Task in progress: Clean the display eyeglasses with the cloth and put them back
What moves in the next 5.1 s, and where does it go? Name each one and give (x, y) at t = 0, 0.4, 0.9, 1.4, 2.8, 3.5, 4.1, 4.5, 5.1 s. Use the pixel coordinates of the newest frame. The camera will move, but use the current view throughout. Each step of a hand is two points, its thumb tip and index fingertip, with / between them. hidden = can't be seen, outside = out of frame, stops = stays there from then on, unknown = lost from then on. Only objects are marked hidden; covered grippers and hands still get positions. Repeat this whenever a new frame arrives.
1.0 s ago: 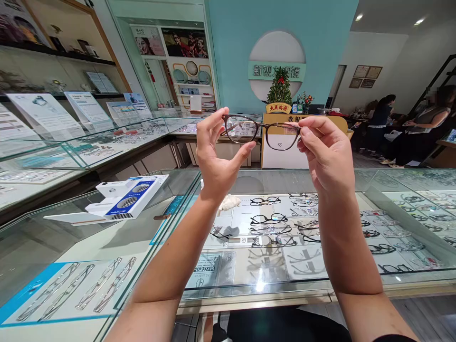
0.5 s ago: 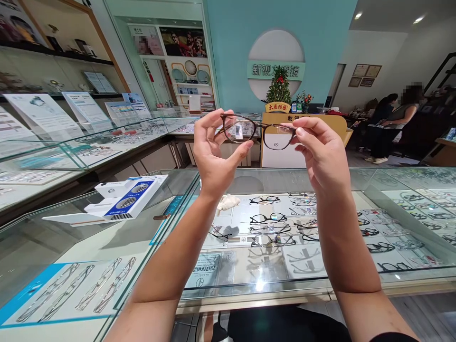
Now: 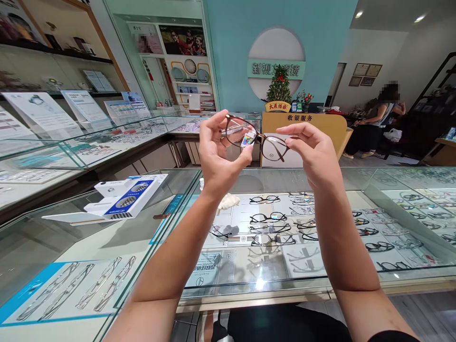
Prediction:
brown tortoiseshell eyeglasses: hidden hidden hidden (264, 147) (273, 203) (266, 209) stops
black round eyeglasses: (264, 199) (264, 199) (264, 199) (264, 199) (264, 199) (280, 187) (260, 189) (256, 193) (261, 194)
left hand: (255, 150)/(228, 108) (266, 165)/(250, 119) (258, 143)/(251, 146) (265, 146)/(257, 150) (269, 201)/(267, 199) (272, 185)/(267, 185) (255, 183)/(250, 184) (254, 187)/(249, 189) (258, 192)/(253, 191)
right hand: (282, 138)/(281, 135) (266, 150)/(268, 157) (268, 137)/(268, 144) (258, 150)/(255, 152) (262, 142)/(286, 171) (262, 144)/(299, 167) (263, 171)/(276, 187) (253, 190)/(253, 190) (255, 192)/(259, 193)

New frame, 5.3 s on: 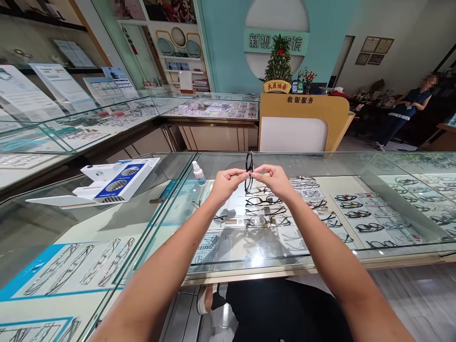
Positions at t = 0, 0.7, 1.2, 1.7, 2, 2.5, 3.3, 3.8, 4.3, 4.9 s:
black round eyeglasses: (249, 172) (248, 173) (251, 173) (238, 163) (235, 162) (249, 167) (254, 165) (254, 165) (262, 160) (243, 173)
small spray bottle: (199, 173) (199, 173) (199, 173) (199, 173) (199, 173) (199, 173) (199, 173) (198, 172) (219, 164) (225, 172)
left hand: (252, 174)/(248, 175) (246, 175)/(245, 176) (250, 174)/(248, 177) (239, 163)/(236, 163) (237, 162)/(234, 161) (249, 170)/(247, 171) (209, 161)/(181, 151) (208, 176)/(202, 177) (230, 165)/(225, 162) (220, 153)/(231, 175)
right hand: (249, 175)/(253, 177) (275, 159)/(273, 162) (252, 169)/(264, 160) (260, 174)/(269, 161) (257, 181)/(263, 169) (243, 181)/(246, 167) (250, 175)/(248, 168) (251, 175)/(248, 169) (256, 167)/(251, 162) (246, 175)/(239, 180)

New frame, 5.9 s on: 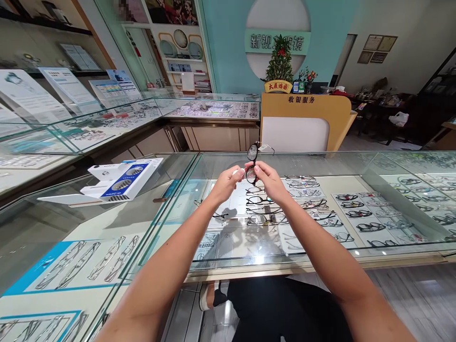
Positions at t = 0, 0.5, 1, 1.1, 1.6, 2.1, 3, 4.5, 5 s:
black round eyeglasses: (253, 163) (254, 163) (254, 163) (254, 163) (254, 162) (253, 163) (258, 160) (270, 151) (255, 160)
small spray bottle: (236, 175) (201, 164) (199, 168) stops
cream cleaning cloth: (223, 186) (223, 186) (223, 186) (223, 186) (226, 183) (228, 174) (237, 181) (238, 177) (231, 173)
left hand: (244, 168)/(240, 180) (210, 167)/(206, 169) (210, 172)/(196, 165) (207, 162)/(186, 151) (230, 186)/(229, 184) (231, 167)/(227, 164) (242, 172)/(237, 172) (239, 160)/(234, 174) (232, 157)/(230, 162)
right hand: (253, 166)/(245, 169) (254, 165)/(246, 167) (254, 165)/(246, 167) (254, 165)/(247, 167) (254, 164)/(247, 167) (254, 165)/(246, 168) (258, 161)/(250, 164) (276, 150)/(265, 150) (261, 160)/(251, 163)

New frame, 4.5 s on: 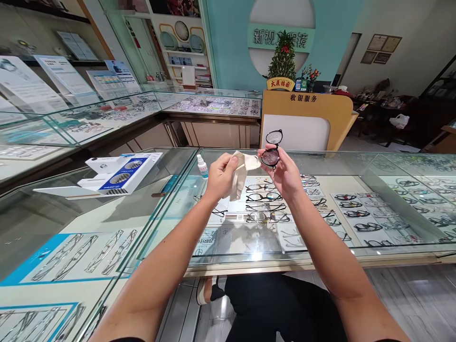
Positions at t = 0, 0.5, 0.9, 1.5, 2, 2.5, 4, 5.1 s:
black round eyeglasses: (272, 148) (257, 157) (256, 159) (261, 155) (267, 151) (268, 152) (253, 163) (257, 159)
cream cleaning cloth: (242, 171) (238, 166) (242, 167) (244, 168) (241, 169) (249, 170) (230, 175) (234, 172)
left hand: (240, 156)/(235, 171) (233, 153)/(231, 158) (248, 164)/(241, 157) (242, 159)/(244, 164) (226, 165)/(231, 159) (228, 160)/(218, 153) (232, 154)/(232, 159) (233, 153)/(235, 155)
right hand: (278, 147)/(267, 147) (263, 157)/(252, 159) (259, 158)/(249, 162) (265, 153)/(255, 156) (272, 149)/(261, 152) (271, 149)/(261, 152) (259, 161)/(247, 167) (259, 158)/(251, 162)

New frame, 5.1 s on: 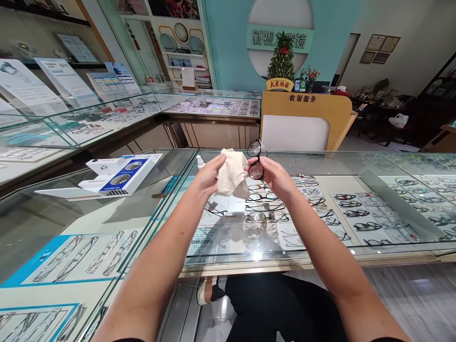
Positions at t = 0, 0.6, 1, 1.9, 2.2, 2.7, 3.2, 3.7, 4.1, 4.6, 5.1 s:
black round eyeglasses: (256, 160) (250, 168) (247, 173) (247, 174) (246, 178) (250, 174) (251, 174) (250, 177) stops
cream cleaning cloth: (232, 172) (231, 167) (230, 162) (231, 171) (230, 178) (234, 179) (238, 177) stops
left hand: (232, 153)/(234, 155) (234, 165)/(230, 151) (237, 164)/(226, 145) (243, 160)/(239, 166) (244, 162)/(239, 180) (245, 171)/(243, 177) (247, 167)/(245, 175) (247, 171)/(246, 173) (246, 166)/(244, 175) (243, 172)/(242, 173) (241, 162)/(241, 174)
right hand: (258, 158)/(249, 163) (250, 166)/(243, 174) (246, 172)/(240, 181) (246, 173)/(240, 183) (245, 176)/(238, 187) (250, 171)/(245, 182) (249, 171)/(246, 182) (250, 173)/(246, 185) (246, 177)/(243, 189) stops

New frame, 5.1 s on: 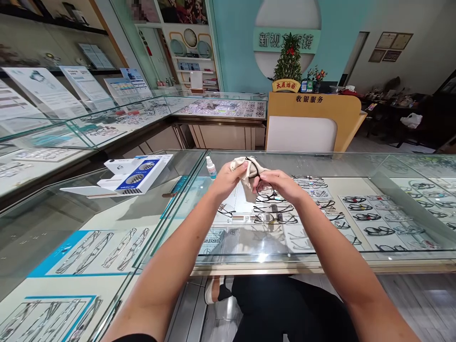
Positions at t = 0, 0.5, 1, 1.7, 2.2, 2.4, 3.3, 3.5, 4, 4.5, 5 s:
black round eyeglasses: (259, 178) (256, 179) (260, 177) (258, 178) (261, 177) (259, 178) (269, 161) (268, 158) (262, 161) stops
cream cleaning cloth: (247, 176) (244, 177) (246, 175) (245, 175) (247, 174) (246, 175) (247, 170) (254, 183) (257, 186) (253, 180) (258, 182)
left hand: (252, 162)/(251, 175) (255, 163)/(252, 176) (259, 172)/(254, 169) (257, 165)/(253, 174) (258, 172)/(254, 173) (252, 160)/(251, 176) (244, 154)/(248, 159) (259, 167)/(261, 173) (263, 172)/(264, 173) (268, 170)/(263, 171) (268, 175)/(265, 173)
right hand: (259, 175)/(254, 188) (254, 178)/(251, 190) (259, 174)/(255, 186) (256, 176)/(254, 189) (259, 174)/(256, 186) (256, 175)/(254, 188) (270, 161)/(261, 170) (271, 159)/(261, 167) (265, 164)/(255, 170) (261, 163)/(251, 166) (264, 162)/(255, 163)

